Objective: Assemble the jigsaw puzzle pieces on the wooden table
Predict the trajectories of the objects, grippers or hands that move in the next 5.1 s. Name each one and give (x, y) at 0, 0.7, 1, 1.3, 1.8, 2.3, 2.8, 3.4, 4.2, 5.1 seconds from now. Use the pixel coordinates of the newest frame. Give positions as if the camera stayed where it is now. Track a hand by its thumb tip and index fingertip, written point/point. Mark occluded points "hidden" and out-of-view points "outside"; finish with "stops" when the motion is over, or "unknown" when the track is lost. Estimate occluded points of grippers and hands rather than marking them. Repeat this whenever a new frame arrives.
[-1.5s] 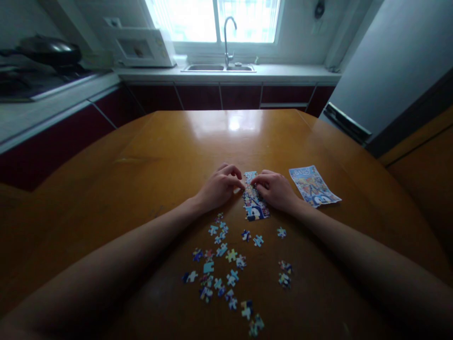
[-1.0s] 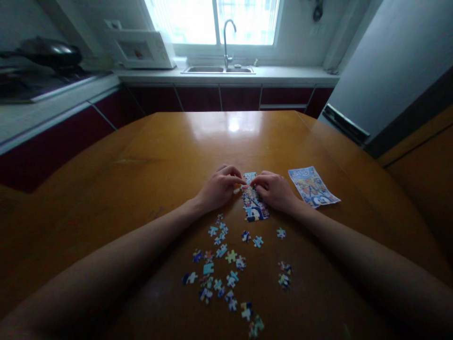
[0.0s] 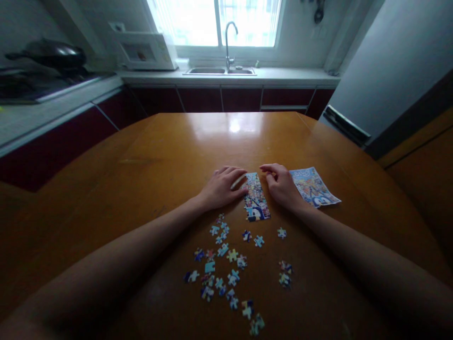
left hand: (247, 190)/(248, 174) (248, 191)/(249, 175) (245, 181)/(245, 172) (237, 172)/(239, 168) (238, 173)/(240, 168) (238, 173)/(241, 168) (238, 173)/(241, 168) (238, 173)/(241, 169) (262, 230)/(264, 228) (258, 240)/(271, 250)
right hand: (267, 173)/(259, 169) (256, 178)/(250, 174) (258, 176)/(252, 171) (232, 219)/(230, 220) (228, 233)/(227, 229) (229, 231)/(220, 229) (230, 231)/(226, 228) (250, 193)/(241, 197) (269, 173)/(262, 175) (268, 173)/(262, 177)

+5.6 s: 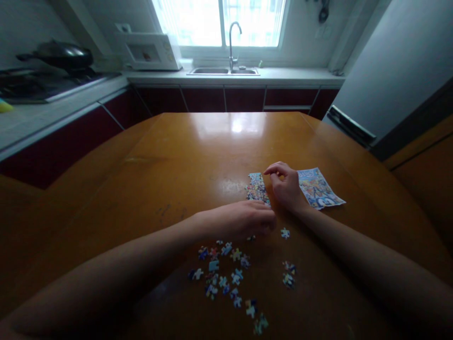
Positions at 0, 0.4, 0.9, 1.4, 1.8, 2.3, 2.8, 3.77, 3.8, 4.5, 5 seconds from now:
light blue jigsaw piece: (254, 201) (250, 176) (254, 178) (254, 177) (253, 178) (248, 184) stops
left hand: (269, 230)/(274, 237) (247, 172)/(244, 173) (252, 178)/(251, 178) (252, 178)/(252, 175) (253, 182)/(253, 179) (249, 185)/(250, 186) (248, 184)/(250, 187) (241, 182)/(250, 185) (241, 182)/(251, 186) (244, 178)/(245, 176) (242, 174)/(244, 171)
right hand: (272, 174)/(266, 178) (257, 180)/(254, 181) (256, 181)/(257, 180) (256, 181)/(256, 178) (256, 181)/(256, 179) (262, 181)/(256, 180) (259, 184)/(251, 185) (267, 178)/(258, 179) (266, 178)/(258, 179) (267, 176)/(258, 174) (266, 175)/(257, 172)

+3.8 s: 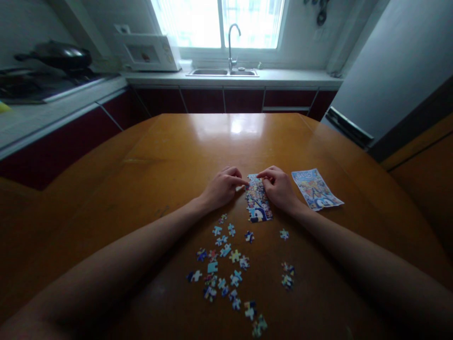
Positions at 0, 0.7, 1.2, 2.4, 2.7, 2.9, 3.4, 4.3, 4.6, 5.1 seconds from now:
pale blue jigsaw piece: (222, 241) (222, 241) (222, 241) (222, 241) (222, 241) (222, 241) (222, 241) (221, 242) (221, 242) (214, 215)
left hand: (240, 183)/(250, 187) (243, 179)/(244, 177) (241, 175)/(243, 172) (238, 179)/(245, 175) (240, 179)/(245, 177) (241, 180)/(245, 178) (229, 221)/(235, 219) (217, 244)/(222, 249) (215, 245)/(221, 245) (217, 217)/(215, 219)

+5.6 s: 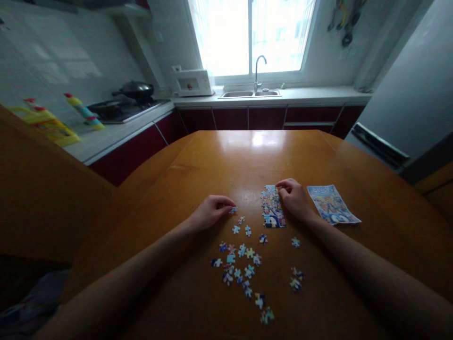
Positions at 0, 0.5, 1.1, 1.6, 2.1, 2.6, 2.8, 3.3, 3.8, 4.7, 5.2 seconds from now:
pale blue jigsaw piece: (233, 210) (248, 191) (263, 187) (264, 182) (273, 185) (276, 188) (276, 189) (269, 185) (265, 189) stops
left hand: (233, 209)/(236, 209) (248, 189)/(249, 190) (262, 186)/(265, 188) (262, 179)/(269, 180) (275, 184)/(278, 181) (275, 190)/(276, 189) (276, 192)/(276, 190) (268, 185)/(268, 186) (263, 186)/(264, 188) stops
right hand: (282, 188)/(277, 188) (282, 188)/(276, 188) (281, 188)/(276, 189) (278, 187)/(274, 187) (276, 185)/(274, 187) (277, 185)/(278, 184) (278, 184)/(281, 180) (280, 184)/(279, 181) (276, 193)/(270, 197) stops

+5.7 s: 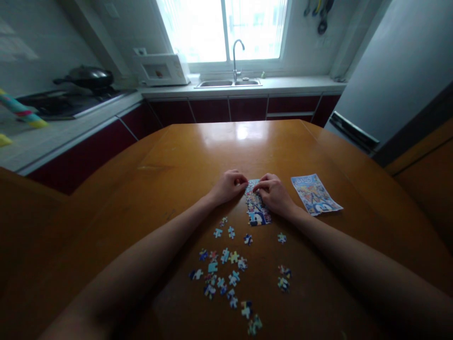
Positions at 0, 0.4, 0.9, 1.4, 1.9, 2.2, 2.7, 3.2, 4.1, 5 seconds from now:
light blue jigsaw piece: (218, 232) (218, 232) (218, 232) (218, 232) (218, 232) (218, 232) (218, 234) (220, 225) (246, 183) (246, 184)
left hand: (247, 184)/(247, 186) (242, 185)/(250, 189) (242, 183)/(251, 189) (239, 183)/(251, 187) (234, 176)/(245, 177) (238, 171)/(244, 172) (213, 242)/(218, 240) (216, 229)/(215, 232) (247, 181)/(248, 181) (244, 175)/(244, 178)

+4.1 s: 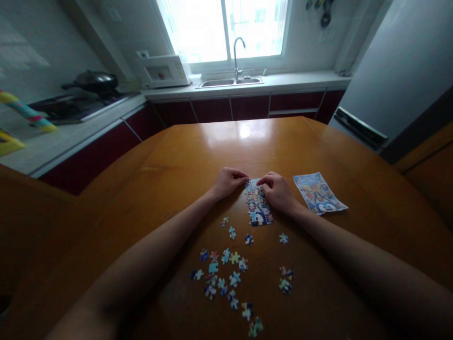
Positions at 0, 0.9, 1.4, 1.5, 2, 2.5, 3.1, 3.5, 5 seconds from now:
turquoise patterned jigsaw piece: (226, 256) (226, 256) (226, 256) (226, 256) (226, 256) (226, 256) (227, 259) (226, 259) (254, 180)
left hand: (249, 180)/(249, 180) (245, 174)/(245, 177) (242, 181)/(248, 186) (243, 180)/(248, 186) (244, 184)/(249, 188) (237, 175)/(244, 173) (240, 176)/(245, 175) (242, 177)/(245, 177) (254, 181)/(254, 182)
right hand: (264, 185)/(257, 187) (264, 185)/(257, 187) (264, 185)/(257, 187) (264, 185)/(257, 187) (265, 185)/(258, 187) (253, 193)/(245, 192) (224, 260)/(224, 257) (225, 260)/(224, 257) (256, 181)/(255, 182)

